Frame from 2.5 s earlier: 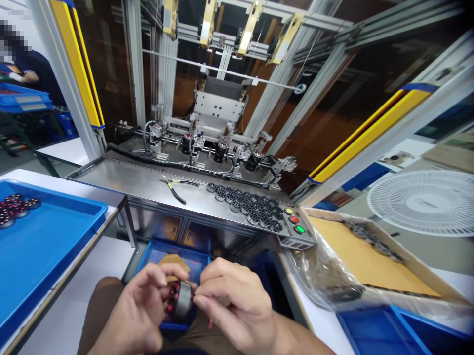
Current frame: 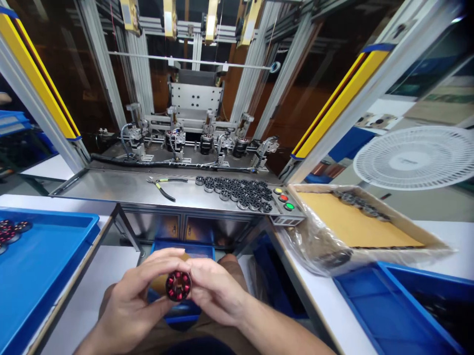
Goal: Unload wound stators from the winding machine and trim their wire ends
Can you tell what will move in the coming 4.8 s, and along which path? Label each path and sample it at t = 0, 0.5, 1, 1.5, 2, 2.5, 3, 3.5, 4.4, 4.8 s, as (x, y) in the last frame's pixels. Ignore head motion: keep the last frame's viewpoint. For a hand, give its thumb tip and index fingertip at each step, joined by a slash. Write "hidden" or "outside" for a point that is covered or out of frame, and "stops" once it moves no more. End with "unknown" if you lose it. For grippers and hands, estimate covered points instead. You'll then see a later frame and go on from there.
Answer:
stator with red wire windings: (179, 285) (180, 279) (169, 284) (170, 280) (168, 279) (170, 285) (168, 283) (172, 299) (110, 296) (111, 291)
left hand: (173, 295)/(176, 265) (171, 290)/(163, 249) (160, 298)/(172, 263) (164, 292)/(173, 263) (158, 291)/(172, 263) (164, 304)/(173, 267) (172, 299)/(166, 272) (168, 312)/(175, 290) (119, 306)/(104, 283) (115, 306)/(106, 295)
right hand: (193, 274)/(177, 279) (190, 281)/(183, 282) (176, 320)/(185, 272) (178, 303)/(183, 280) (180, 291)/(180, 285) (187, 293)/(184, 284) (185, 283)/(185, 291) (185, 269)/(198, 279) (159, 200)/(162, 183) (167, 195)/(168, 192)

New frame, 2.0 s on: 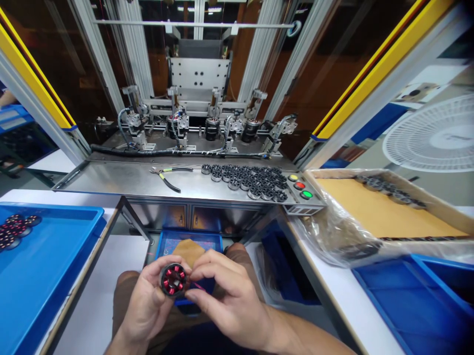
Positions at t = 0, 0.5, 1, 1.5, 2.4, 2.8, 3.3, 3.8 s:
stator with red wire windings: (174, 280) (177, 287) (174, 284) (179, 301) (113, 297) (114, 291) (138, 280) (151, 282)
green and black wire cutters: (167, 177) (167, 177) (167, 177) (167, 177) (167, 177) (172, 182) (195, 295) (194, 315)
left hand: (162, 295)/(178, 261) (170, 310)/(179, 265) (179, 298)/(172, 271) (175, 313)/(182, 293) (124, 306)/(106, 284) (120, 304)/(108, 298) (138, 295)/(135, 285) (151, 297)/(152, 287)
right hand: (187, 293)/(187, 287) (195, 297)/(191, 287) (193, 286)/(194, 293) (193, 272)/(207, 280) (162, 191)/(165, 173) (171, 186)/(171, 183) (195, 328)/(179, 287) (204, 343)/(178, 294)

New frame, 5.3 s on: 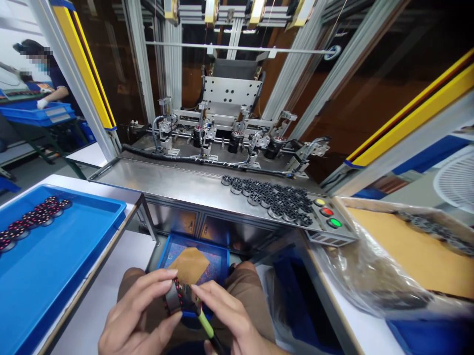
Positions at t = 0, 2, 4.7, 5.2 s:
green and black wire cutters: (204, 320) (207, 329) (156, 181) hidden
left hand: (170, 309)/(170, 288) (157, 300)/(163, 296) unknown
right hand: (207, 346)/(190, 288) outside/(183, 341) (152, 187)/(152, 185) unknown

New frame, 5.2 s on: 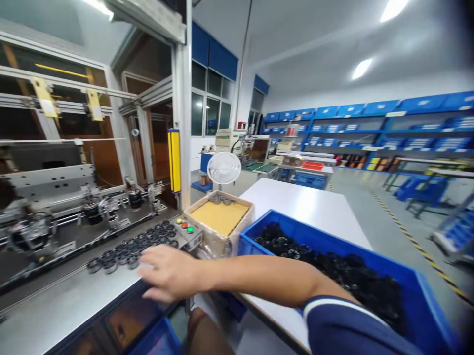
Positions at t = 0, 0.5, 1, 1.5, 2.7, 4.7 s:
bare steel stator core: hidden hidden hidden (260, 230) (296, 294) hidden

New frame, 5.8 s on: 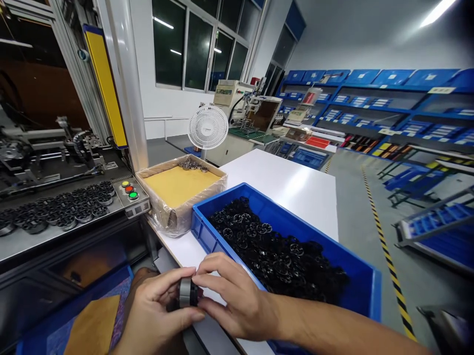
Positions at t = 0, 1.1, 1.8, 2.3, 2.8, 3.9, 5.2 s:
bare steel stator core: (185, 293) outside hidden hidden hidden hidden hidden
bare steel stator core: hidden hidden hidden hidden hidden (158, 274) (177, 285)
black plastic end cap: hidden hidden hidden hidden hidden (189, 276) (185, 289)
left hand: (202, 314)/(195, 272) outside unknown
right hand: (203, 301)/(191, 282) (210, 256)/(203, 244) (236, 245)/(223, 246) (241, 251)/(234, 244) (240, 248)/(234, 240) (189, 283)/(186, 261) (190, 305)/(183, 275)

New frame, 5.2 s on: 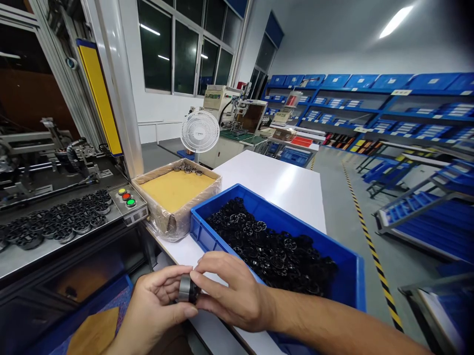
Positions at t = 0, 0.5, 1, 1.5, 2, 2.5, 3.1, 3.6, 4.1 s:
bare steel stator core: (184, 288) (182, 285) (181, 281) (183, 285) (186, 281) (167, 269) (173, 282) (179, 289) (179, 293)
black plastic end cap: (193, 290) (189, 289) (187, 284) (188, 290) (190, 285) (166, 273) (167, 283) (173, 290) (173, 294)
black plastic end cap: hidden hidden hidden hidden hidden hidden (190, 273) (187, 289) (188, 294)
left hand: (197, 314)/(192, 272) (191, 295)/(188, 263) (191, 283)/(190, 263) (191, 293)/(190, 264) (189, 288)/(194, 265) (171, 272)/(172, 259) (184, 296)/(183, 262) (195, 305)/(188, 268) (197, 313)/(189, 274)
right hand: (199, 305)/(191, 277) (193, 305)/(188, 278) (189, 294)/(183, 261) (197, 286)/(192, 285) (189, 285)/(190, 282) (221, 214)/(221, 209) (200, 277)/(190, 267) (198, 293)/(185, 278) (195, 300)/(184, 282)

